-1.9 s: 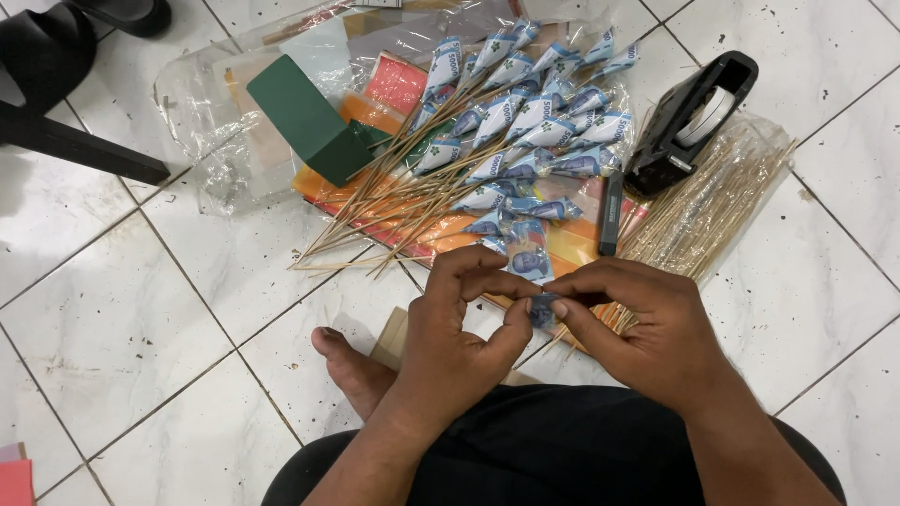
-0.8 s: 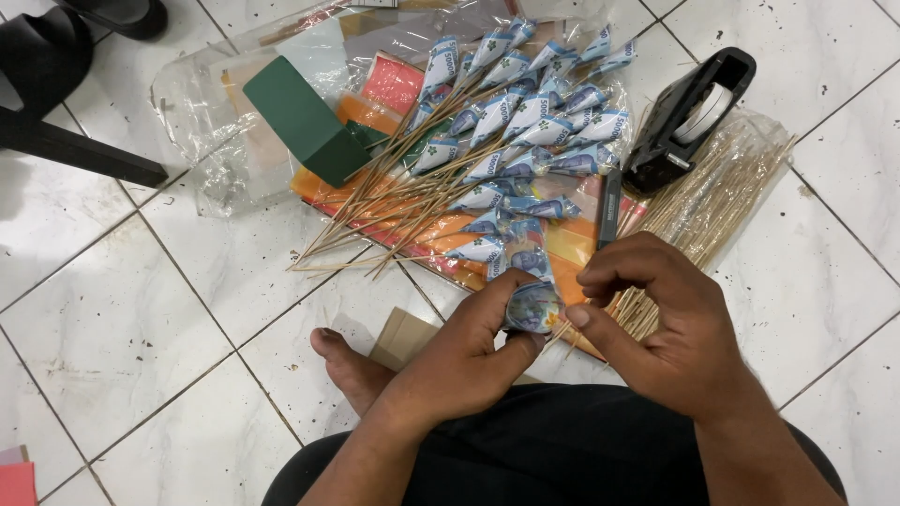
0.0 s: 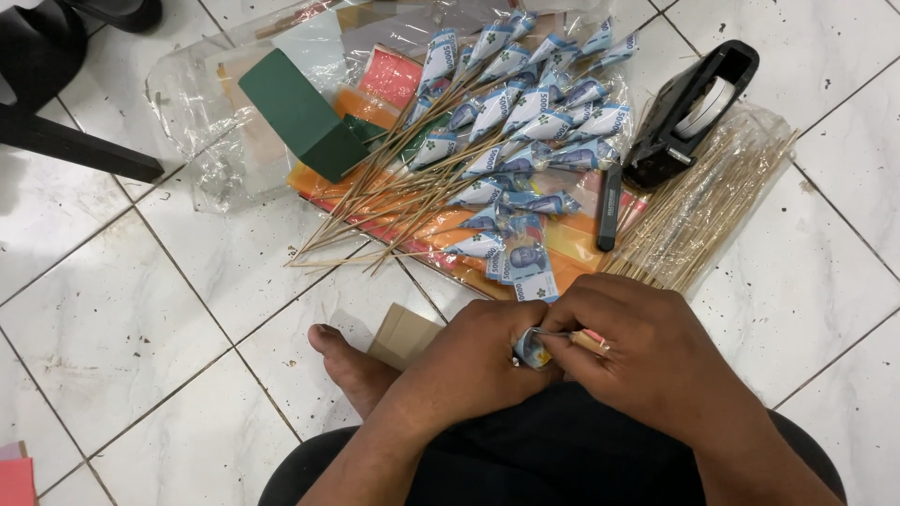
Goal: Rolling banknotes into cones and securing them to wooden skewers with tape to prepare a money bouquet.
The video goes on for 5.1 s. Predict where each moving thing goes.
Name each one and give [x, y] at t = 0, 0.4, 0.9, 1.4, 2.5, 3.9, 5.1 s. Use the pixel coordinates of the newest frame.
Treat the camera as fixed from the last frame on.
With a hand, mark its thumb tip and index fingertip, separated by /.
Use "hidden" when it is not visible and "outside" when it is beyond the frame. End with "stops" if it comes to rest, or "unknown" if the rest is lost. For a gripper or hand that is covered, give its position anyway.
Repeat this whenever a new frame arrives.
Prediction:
blue banknote cone: [533, 349] [539, 361] [544, 329] [533, 296] [565, 328] [537, 341] [548, 307]
left hand: [553, 364]/[541, 354] [577, 398]/[563, 371] [582, 368]/[558, 351] [553, 323]/[547, 278] [563, 367]/[556, 349] [517, 332]/[551, 311] [557, 339]/[532, 254]
right hand: [550, 329]/[558, 334] [544, 341]/[553, 339] [563, 338]/[584, 293] [555, 332]/[546, 306] [578, 367]/[589, 342] [553, 311]/[541, 290] [570, 295]/[564, 278]

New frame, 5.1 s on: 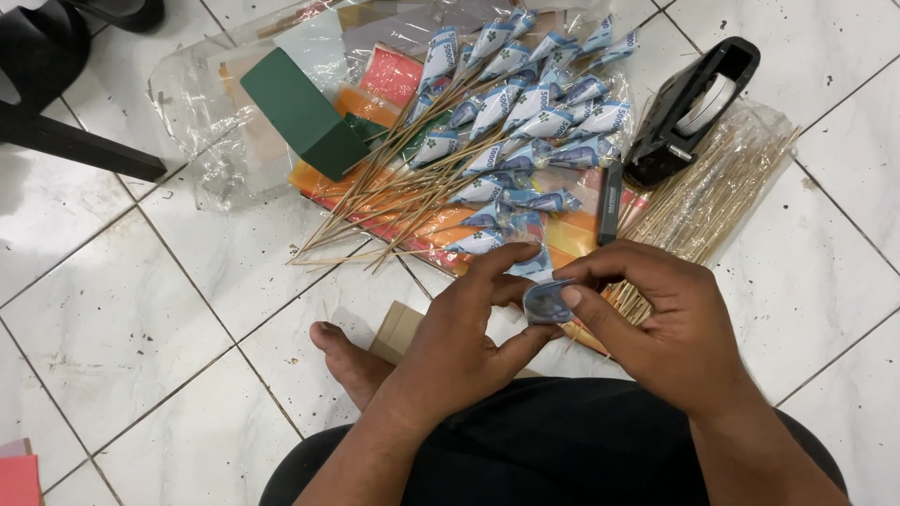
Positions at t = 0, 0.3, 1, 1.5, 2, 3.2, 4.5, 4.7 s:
blue banknote cone: [548, 302] [554, 306] [553, 303] [549, 299] [548, 305] [523, 303] [303, 193] [307, 191]
left hand: [557, 334]/[532, 249] [558, 338]/[557, 291] [549, 333]/[535, 332] [554, 341]/[546, 323] [556, 336]/[537, 335] [560, 334]/[507, 262] [336, 206]/[335, 185] [342, 205]/[336, 188]
right hand: [570, 290]/[564, 273] [565, 286]/[563, 277] [571, 330]/[570, 316] [565, 330]/[561, 323] [561, 340]/[558, 320] [549, 314]/[533, 293] [620, 260]/[605, 259] [584, 294]/[581, 298]

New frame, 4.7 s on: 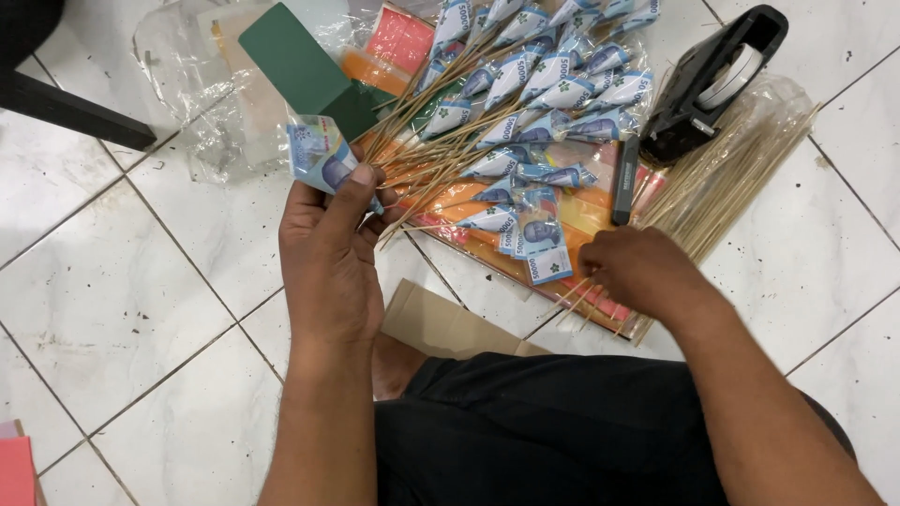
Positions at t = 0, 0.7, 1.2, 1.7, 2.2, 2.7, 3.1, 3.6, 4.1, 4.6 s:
blue banknote cone: [326, 159] [343, 161] [342, 160] [340, 152] [352, 154] [438, 177] [492, 235] [492, 264] [492, 290] [492, 290]
wooden skewer: hidden hidden hidden hidden [596, 371] [847, 128] [822, 226] [565, 219] [349, 245] [529, 259]
dark gray utility knife: [624, 181] [624, 181] [624, 181] [624, 181] [624, 181] [624, 181] [624, 181] [621, 190] [646, 196] [703, 182]
left hand: [364, 174]/[355, 157] [383, 176]/[372, 161] [380, 181]/[372, 157] [380, 179]/[369, 160] [385, 180]/[375, 162] [459, 222]/[447, 192] [498, 264]/[486, 228] [550, 235]/[575, 237] [300, 171]/[324, 154] [516, 266]/[525, 286]
right hand: [596, 273]/[593, 277] [640, 272]/[606, 261] [639, 262]/[648, 280] [633, 266]/[634, 271] [577, 427]/[586, 423] outside outside [650, 157]/[638, 153] [658, 212]/[656, 197] [705, 201]/[726, 179]

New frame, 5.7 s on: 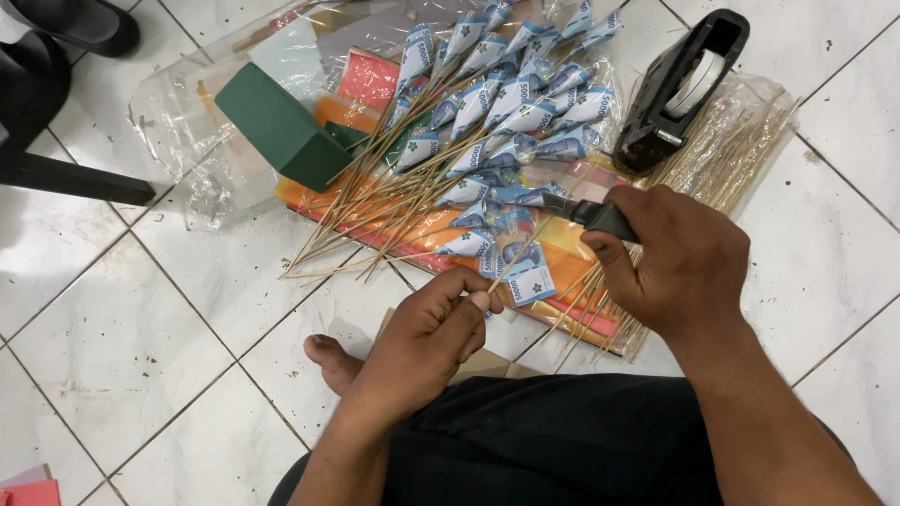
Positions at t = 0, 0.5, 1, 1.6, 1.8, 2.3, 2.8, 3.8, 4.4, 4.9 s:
wooden skewer: [495, 285] [497, 289] [506, 266] [508, 278] [509, 276] [505, 272] [503, 275] [456, 197] [418, 155] [571, 168]
dark gray utility knife: [598, 218] [702, 145] [559, 245] [575, 238] [682, 180] [560, 248] [594, 218] [646, 212] [543, 289] [568, 280]
left hand: [484, 296]/[499, 314] [483, 300]/[500, 318] [482, 293]/[508, 303] [485, 301]/[507, 310] [483, 299]/[506, 308] [480, 294]/[511, 307] [484, 294]/[507, 310] [460, 269]/[452, 261] [467, 273]/[474, 266] [513, 309]/[523, 312]
right hand: [583, 237]/[602, 207] [688, 158]/[702, 146] [556, 260]/[571, 221] [578, 240]/[598, 214] [664, 190]/[671, 176] [554, 258]/[569, 221] [586, 226]/[607, 195] [597, 230]/[594, 222] [498, 322]/[497, 311] [546, 303]/[572, 258]

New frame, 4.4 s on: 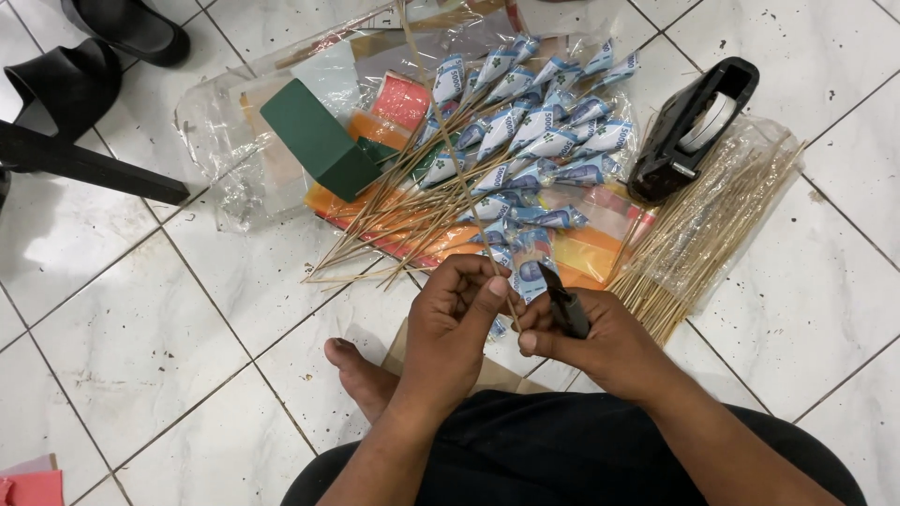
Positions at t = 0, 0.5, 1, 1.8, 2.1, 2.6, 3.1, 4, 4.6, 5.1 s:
wooden skewer: [457, 169] [601, 188] [608, 211] [594, 234] [594, 245] [633, 251] [610, 263] [546, 312] [538, 315] [538, 314]
dark gray utility knife: [564, 302] [591, 293] [597, 289] [628, 242] [659, 217] [752, 191] [667, 266] [617, 268] [672, 245] [628, 261]
left hand: [499, 279]/[504, 273] [540, 316]/[549, 320] [548, 321]/[547, 342] [543, 323]/[545, 344] [545, 329]/[546, 350] [548, 340]/[556, 358] [551, 324]/[567, 335] [543, 321]/[559, 331] [538, 326]/[544, 338] [539, 327]/[539, 345]
right hand: [521, 330]/[520, 320] [571, 312]/[596, 272] [568, 305]/[616, 287] [607, 250]/[651, 247] [646, 217]/[676, 224] [747, 194]/[704, 201] [623, 283]/[617, 248] [591, 281]/[631, 258] [658, 256]/[664, 244] [600, 277]/[637, 259]

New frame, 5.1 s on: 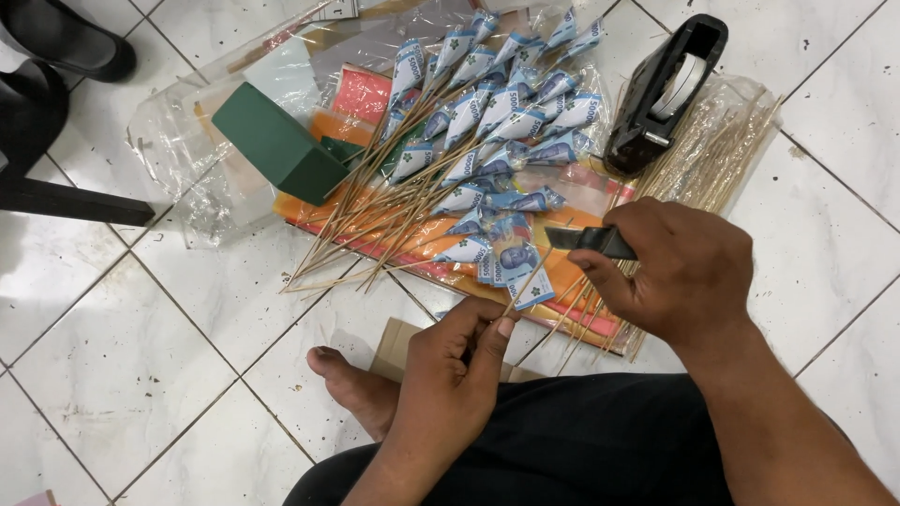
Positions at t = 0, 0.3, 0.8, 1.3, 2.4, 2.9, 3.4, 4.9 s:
wooden skewer: [510, 306] [511, 308] [511, 308] [516, 311] [504, 311] [538, 300] [508, 286] [508, 304]
dark gray utility knife: [599, 242] [584, 253] [685, 174] [582, 261] [698, 194] [618, 238] [560, 263] [682, 167]
left hand: [511, 320]/[514, 339] [510, 320]/[513, 337] [511, 323]/[513, 340] [510, 324]/[532, 324] [498, 318]/[528, 331] [526, 323]/[539, 336] [498, 311]/[520, 314] [504, 317]/[521, 318]
right hand: [571, 261]/[610, 239] [557, 268]/[603, 247] [657, 185]/[681, 195] [559, 276]/[600, 252] [686, 185]/[710, 147] [580, 250]/[575, 246] [554, 282]/[579, 238] [656, 182]/[680, 165]

